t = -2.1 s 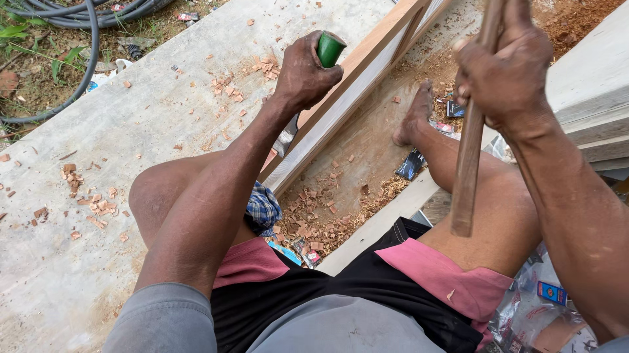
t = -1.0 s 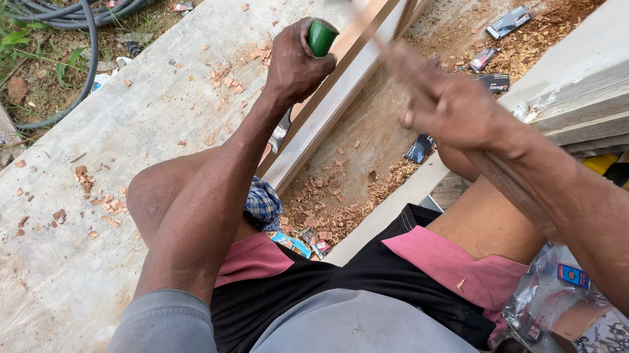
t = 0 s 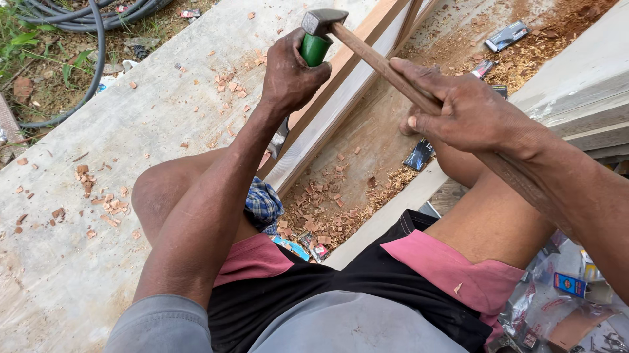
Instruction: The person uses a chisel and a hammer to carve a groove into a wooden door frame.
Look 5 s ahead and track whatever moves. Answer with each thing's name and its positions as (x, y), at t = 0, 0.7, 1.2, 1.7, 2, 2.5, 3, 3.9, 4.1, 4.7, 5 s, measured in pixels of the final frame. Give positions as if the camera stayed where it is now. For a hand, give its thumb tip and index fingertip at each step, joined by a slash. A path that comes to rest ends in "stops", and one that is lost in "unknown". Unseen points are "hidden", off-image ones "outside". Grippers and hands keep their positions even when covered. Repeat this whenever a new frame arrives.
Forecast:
green-handled chisel: (300, 86) (297, 91) (299, 89) (300, 95) (298, 93) (293, 101) (242, 89) (288, 77) (288, 75) (290, 75) (284, 75)
wooden-handled hammer: (432, 106) (461, 97) (431, 119) (433, 129) (430, 126) (425, 135) (463, 144) (483, 120) (470, 77) (483, 65) (513, 28)
left hand: (329, 65)/(322, 48) (323, 75)/(318, 59) (329, 69)/(324, 54) (327, 75)/(319, 63) (326, 77)/(318, 66) (318, 81)/(310, 70) (271, 57)/(260, 48) (314, 50)/(305, 34) (313, 47)/(305, 32) (315, 46)/(305, 31) (307, 42)/(296, 32)
right hand: (405, 121)/(394, 52) (438, 90)/(442, 18) (406, 130)/(392, 62) (410, 137)/(396, 74) (405, 136)/(394, 73) (399, 140)/(382, 80) (444, 156)/(459, 91) (466, 133)/(490, 60) (435, 60)/outside (452, 37)/outside (486, 8)/outside

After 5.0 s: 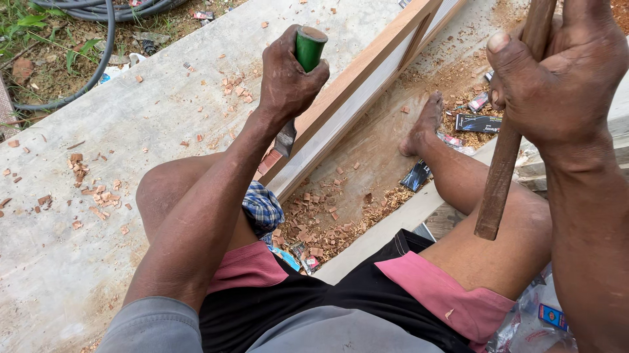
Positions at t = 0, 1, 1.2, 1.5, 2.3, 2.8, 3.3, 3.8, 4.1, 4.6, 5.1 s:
green-handled chisel: (298, 85) (306, 85) (306, 87) (308, 87) (309, 89) (307, 91) (286, 101) (185, 83) (198, 102) (168, 107) (201, 104)
wooden-handled hammer: (526, 69) (452, 121) (466, 103) (450, 112) (454, 111) (443, 112) (419, 100) (304, 39) (292, 58) (318, 71) (346, 66)
wooden door frame with white panel: (358, 88) (358, 88) (358, 88) (358, 88) (358, 88) (358, 88) (358, 88) (363, 63) (389, 30) (428, 54) (424, 72)
left hand: (324, 57)/(314, 45) (331, 62)/(326, 46) (329, 65)/(324, 51) (332, 66)/(327, 52) (331, 74)/(324, 60) (329, 77)/(325, 63) (312, 76)/(307, 61) (182, 39)/(157, 24) (186, 67)/(167, 61) (160, 76)/(143, 72) (195, 58)/(175, 45)
right hand: (502, 46)/outside (411, 113)/(429, 30) (440, 93)/(455, 24) (431, 119)/(433, 46) (420, 103)/(423, 34) (415, 115)/(421, 45) (402, 109)/(399, 51) (324, 58)/(320, 54) (324, 111)/(320, 70) (342, 125)/(349, 88) (381, 103)/(368, 80)

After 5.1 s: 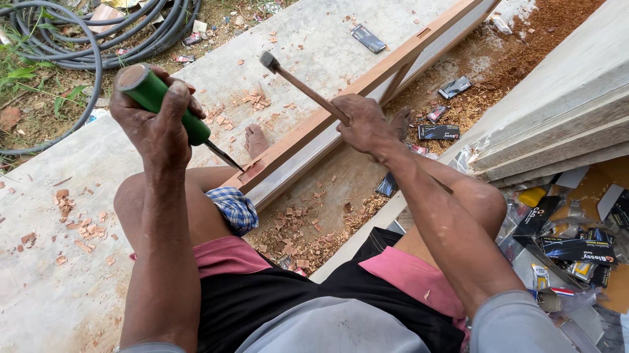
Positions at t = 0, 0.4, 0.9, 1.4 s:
green-handled chisel: (185, 122) (259, 117) (280, 118) (274, 120)
wooden-handled hammer: (313, 95) (422, 218) (400, 254) (391, 253)
wooden door frame with white panel: (369, 93) (353, 125) stops
left hand: (181, 84)/(164, 74) (286, 94)/(274, 87) (308, 97)/(298, 92) (301, 98)/(292, 95)
right hand: (344, 125)/(332, 106) (418, 241)/(422, 232) (402, 278)/(408, 269) (397, 277)/(406, 263)

